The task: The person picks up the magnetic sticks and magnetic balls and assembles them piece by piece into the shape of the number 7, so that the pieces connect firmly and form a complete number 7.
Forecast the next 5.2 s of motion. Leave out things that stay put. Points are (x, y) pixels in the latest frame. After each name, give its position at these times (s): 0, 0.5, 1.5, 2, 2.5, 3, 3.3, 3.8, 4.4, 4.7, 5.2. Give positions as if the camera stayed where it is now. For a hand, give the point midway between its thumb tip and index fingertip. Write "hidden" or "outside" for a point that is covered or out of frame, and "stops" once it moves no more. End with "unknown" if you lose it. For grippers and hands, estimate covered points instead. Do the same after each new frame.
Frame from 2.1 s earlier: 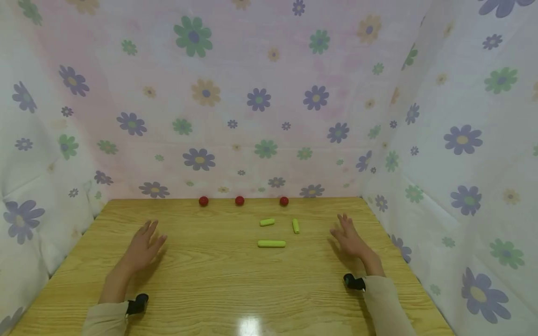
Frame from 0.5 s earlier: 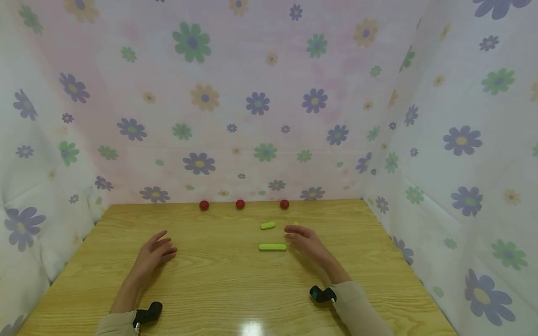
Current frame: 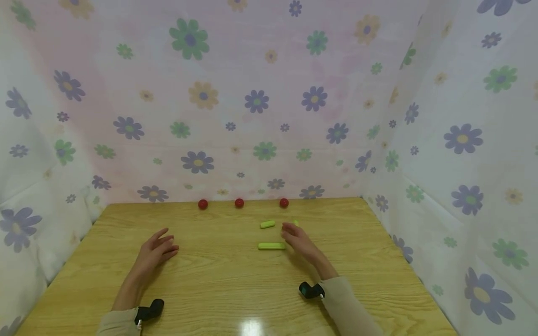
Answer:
red magnetic ball: (203, 203) (203, 203) (203, 203) (203, 203) (203, 203) (204, 204) (203, 204) (201, 206) (203, 210) (208, 212) (213, 219)
left hand: (172, 235) (178, 231) (189, 221) (194, 213) (200, 207) (206, 201) (208, 202) (206, 206) (207, 209) (214, 211) (218, 219)
right hand: (288, 229) (284, 225) (277, 224) (276, 225) (274, 225) (275, 225) (275, 226) (275, 226) (275, 222) stops

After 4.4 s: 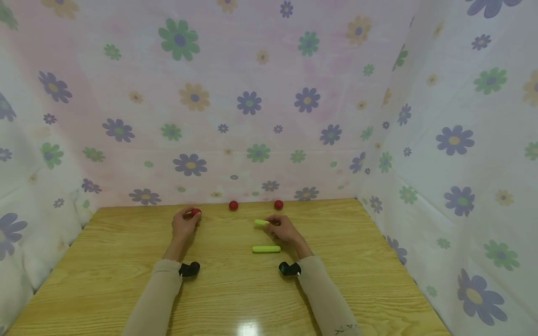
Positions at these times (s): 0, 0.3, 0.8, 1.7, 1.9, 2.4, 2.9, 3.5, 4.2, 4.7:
short yellow-green magnetic stick: (261, 222) (262, 220) (258, 221) (254, 220) (254, 219) (250, 220) (249, 220) (245, 220) stops
red magnetic ball: (196, 213) (201, 215) (206, 222) (222, 222) (222, 223) (223, 223) (222, 222) (224, 222) (225, 224) (229, 223)
left hand: (201, 212) (207, 214) (211, 222) (228, 221) (229, 223) (229, 223) (228, 222) (230, 223) (231, 224) (237, 223)
right hand: (269, 225) (269, 223) (266, 222) (262, 219) (262, 219) (258, 219) (257, 220) (253, 220) stops

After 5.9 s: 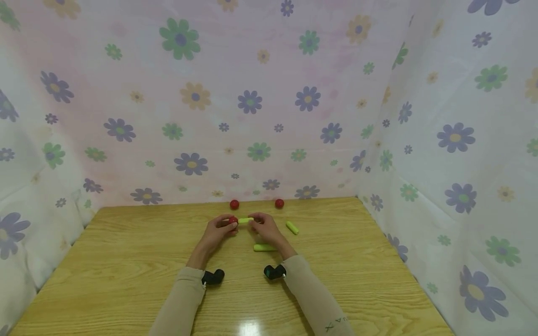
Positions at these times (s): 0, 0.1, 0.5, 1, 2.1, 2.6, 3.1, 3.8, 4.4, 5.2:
right hand: (253, 220) (253, 221) (257, 223) (265, 220) (290, 200) (292, 202) (289, 203) (284, 203) (285, 204) (288, 206)

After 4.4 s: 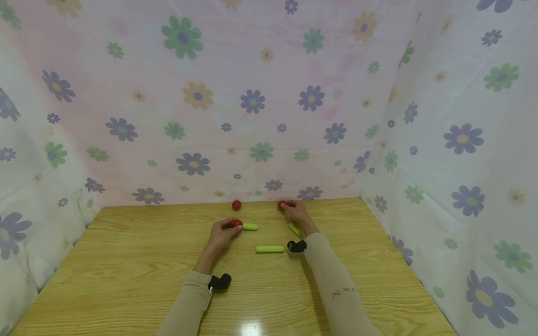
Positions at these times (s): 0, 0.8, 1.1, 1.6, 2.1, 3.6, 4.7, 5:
red magnetic ball: (282, 205) (286, 206) (288, 207) (289, 207) (292, 203) (271, 224) (266, 223) (265, 222)
right hand: (287, 204) (291, 207) (292, 207) (295, 207) (297, 202) (275, 223) (271, 223) (270, 222)

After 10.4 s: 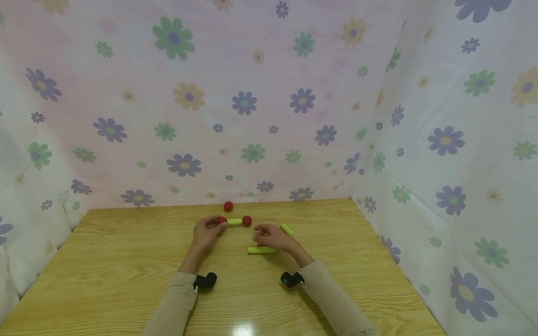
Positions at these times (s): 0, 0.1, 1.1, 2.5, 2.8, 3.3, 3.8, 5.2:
right hand: (258, 234) (258, 234) (265, 248) (264, 249) (264, 248) (264, 248) (264, 248) (260, 245)

